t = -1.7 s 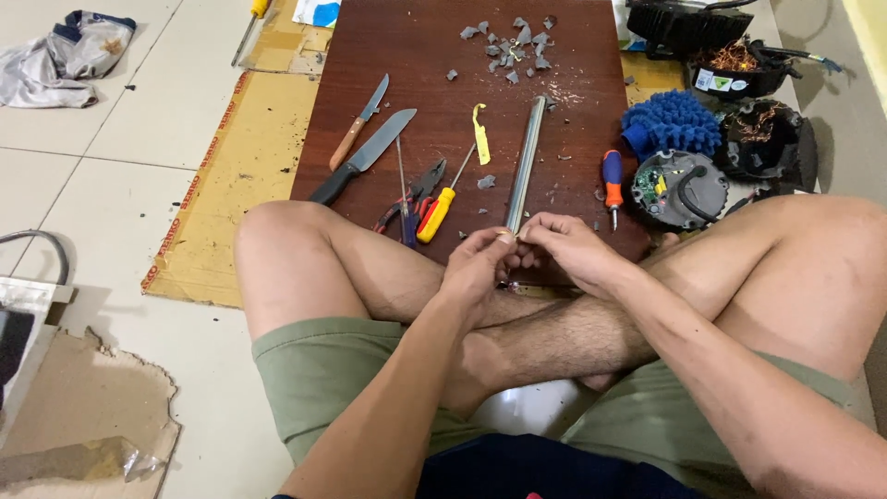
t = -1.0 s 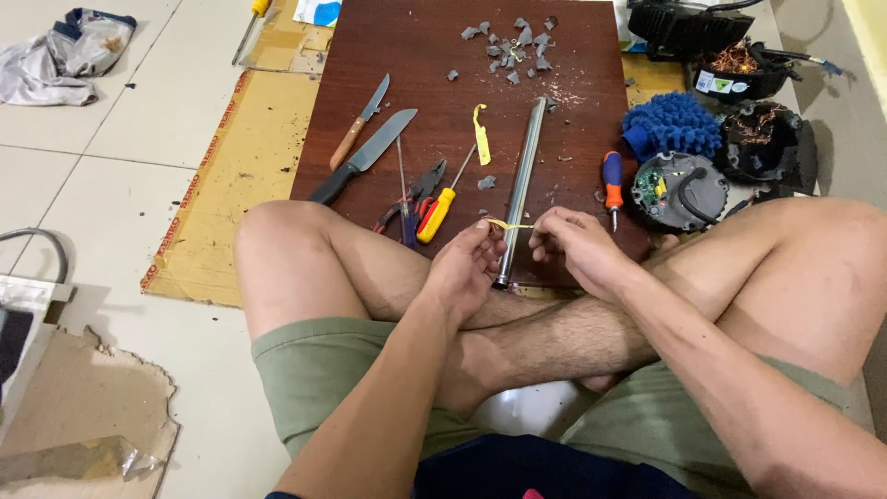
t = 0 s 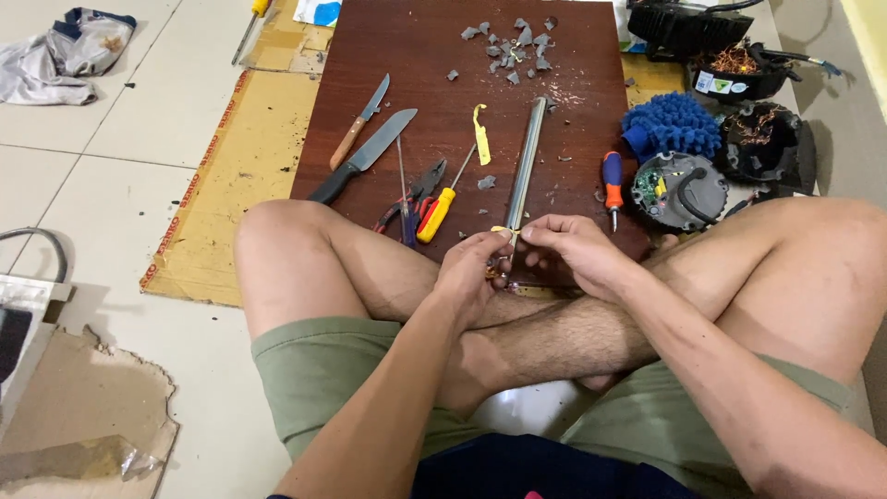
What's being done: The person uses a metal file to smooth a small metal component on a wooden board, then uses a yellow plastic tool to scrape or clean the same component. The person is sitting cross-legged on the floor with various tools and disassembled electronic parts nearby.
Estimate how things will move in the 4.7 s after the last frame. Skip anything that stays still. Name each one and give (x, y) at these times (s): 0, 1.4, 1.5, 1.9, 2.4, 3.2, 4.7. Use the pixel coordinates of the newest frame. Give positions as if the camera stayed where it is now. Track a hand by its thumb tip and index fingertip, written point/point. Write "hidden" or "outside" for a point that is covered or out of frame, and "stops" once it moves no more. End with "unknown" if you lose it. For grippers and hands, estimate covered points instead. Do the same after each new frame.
small copper coil component with yellow tape: (504, 236) (508, 244) (509, 244) (513, 243) (518, 250) (508, 239) (516, 254)
left hand: (508, 231)/(504, 239) (503, 240)/(503, 243) (503, 241)/(503, 244) (506, 243)/(506, 245) (517, 237)/(514, 248) (508, 244)/(511, 254) (514, 256)/(516, 267)
right hand: (523, 233)/(519, 233) (525, 251)/(520, 246) (526, 250)/(520, 247) (528, 249)/(524, 242) (525, 248)/(522, 242) (522, 257)/(519, 251) (522, 258)/(524, 263)

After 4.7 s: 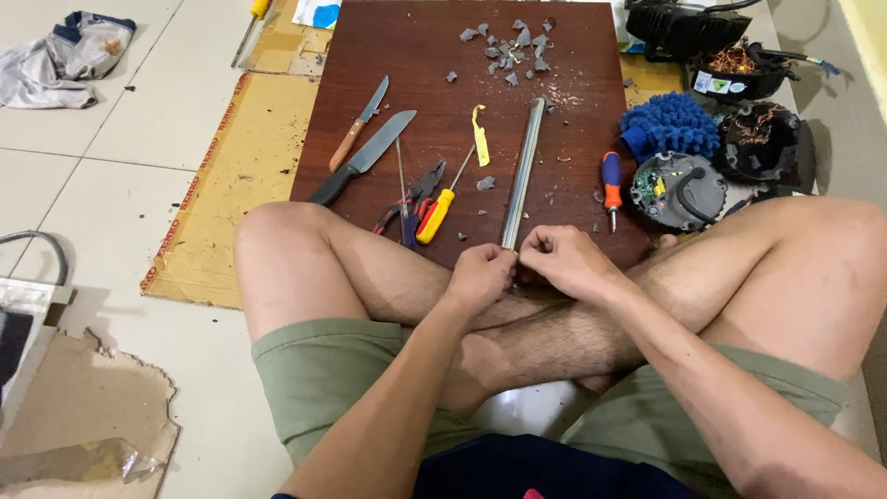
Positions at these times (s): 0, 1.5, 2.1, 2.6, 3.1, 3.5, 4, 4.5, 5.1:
small copper coil component with yellow tape: (516, 255) (511, 242) (509, 244) (491, 241) (478, 262) (504, 247) (510, 242) (513, 245) (501, 247)
left hand: (514, 257)/(516, 268) (504, 240)/(508, 242) (512, 250)/(511, 246) (495, 231)/(495, 238) (478, 248)/(478, 234) (494, 254)/(503, 245) (507, 248)/(503, 241) (509, 248)/(510, 245) (487, 247)/(498, 245)
right hand: (522, 258)/(524, 264) (524, 246)/(516, 242) (514, 236)/(518, 257) (536, 227)/(529, 239) (613, 179)/(612, 180) (748, 104)/(708, 124) (516, 261)/(517, 239) (530, 244)/(524, 239) (524, 236)/(515, 244)

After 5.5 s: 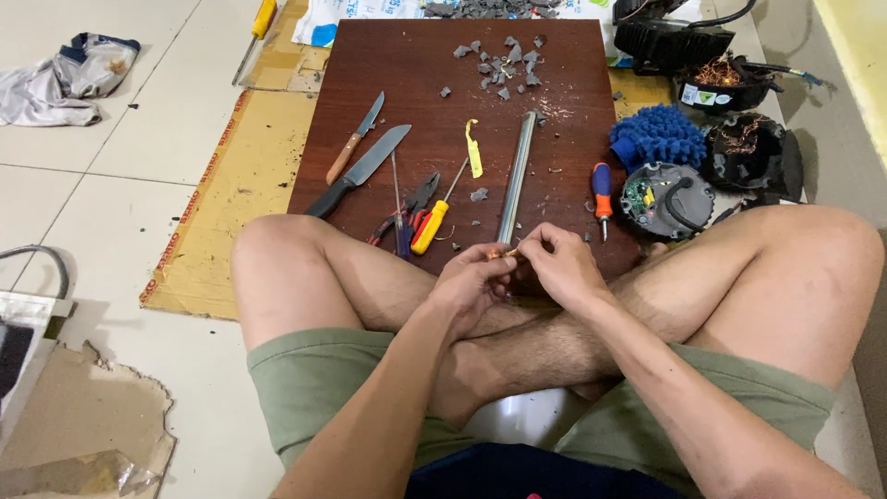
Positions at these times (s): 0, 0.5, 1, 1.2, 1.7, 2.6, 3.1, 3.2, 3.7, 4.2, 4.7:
small copper coil component with yellow tape: (500, 255) (519, 243) (505, 235) (502, 239) (507, 245) (518, 242) (513, 244) (508, 253) (504, 255) (512, 246) (518, 249)
left hand: (515, 262)/(506, 249) (460, 220)/(464, 235) (486, 238)/(495, 250) (490, 253)/(502, 250) (499, 243)/(498, 252) (503, 250)/(499, 250) (507, 254)/(505, 263) (503, 256)/(503, 266) (501, 251)/(501, 265) (509, 261)/(508, 258) (511, 266)/(510, 271)
right hand: (525, 247)/(519, 256) (537, 245)/(524, 257) (527, 239)/(523, 244) (526, 237)/(521, 246) (524, 244)/(520, 251) (512, 243)/(511, 254) (514, 249)/(508, 256) (515, 254)/(505, 261) (509, 251)/(502, 259) (517, 247)/(511, 251) (514, 262)/(506, 269)

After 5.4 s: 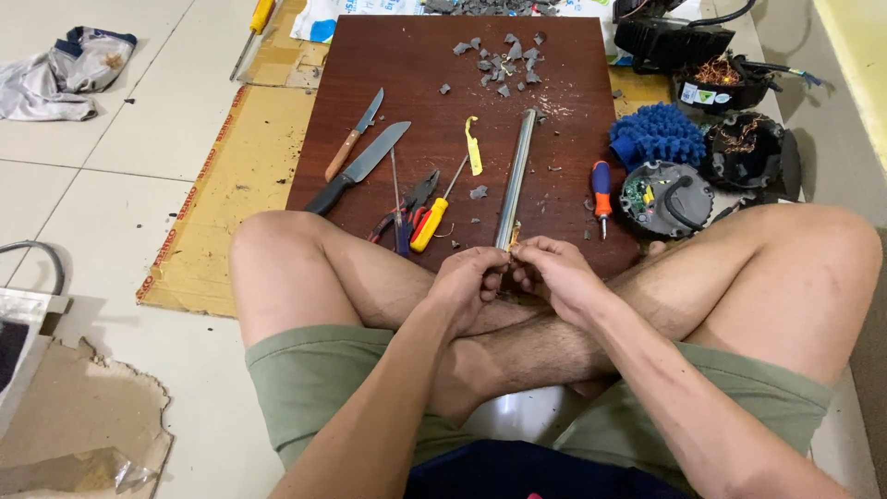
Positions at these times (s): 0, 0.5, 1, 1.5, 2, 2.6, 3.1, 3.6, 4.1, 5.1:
right hand: (514, 249)/(512, 254) (510, 251)/(510, 255) (510, 254)/(511, 259) (510, 257)/(503, 271) (507, 251)/(510, 263) (515, 246)/(513, 254) (517, 251)/(510, 248) (520, 257)/(511, 256) stops

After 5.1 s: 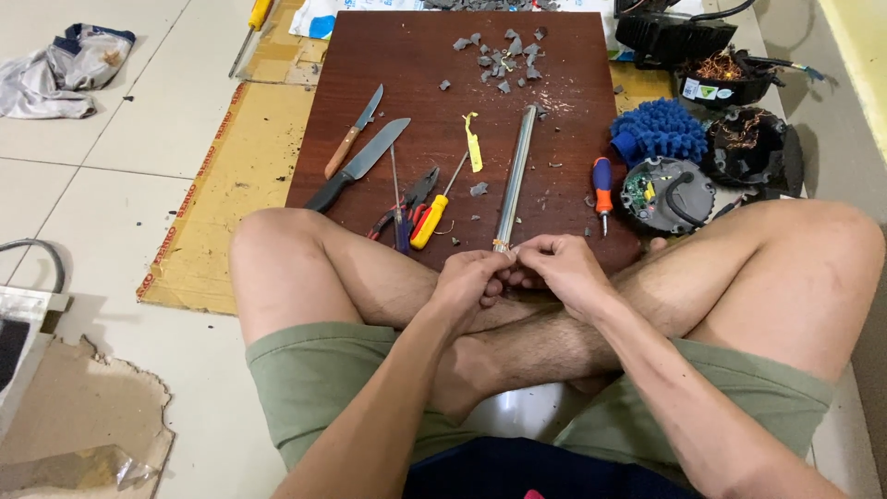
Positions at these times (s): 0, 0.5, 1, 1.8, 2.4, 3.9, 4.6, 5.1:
small copper coil component with yellow tape: (503, 248) (502, 247) (509, 251) (494, 266) (495, 268) (508, 260) (512, 270) (518, 265)
right hand: (517, 254)/(511, 256) (517, 253)/(510, 255) (520, 251)/(513, 253) (514, 259)/(511, 269) (513, 265)/(512, 275) (526, 263)/(520, 259) (517, 274)/(525, 274) (513, 263)/(516, 273)

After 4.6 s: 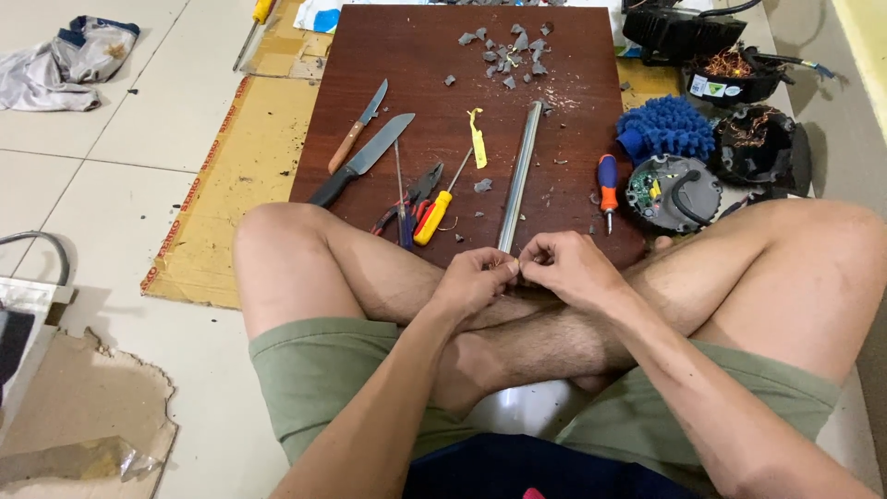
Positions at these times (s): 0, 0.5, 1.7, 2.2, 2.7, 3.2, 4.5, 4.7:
right hand: (520, 270)/(527, 271) (516, 259)/(518, 269) (527, 258)/(526, 263) (521, 261)/(525, 265) (524, 258)/(522, 262) (523, 268)/(528, 273) (536, 241)/(531, 244) (523, 258)/(523, 243)

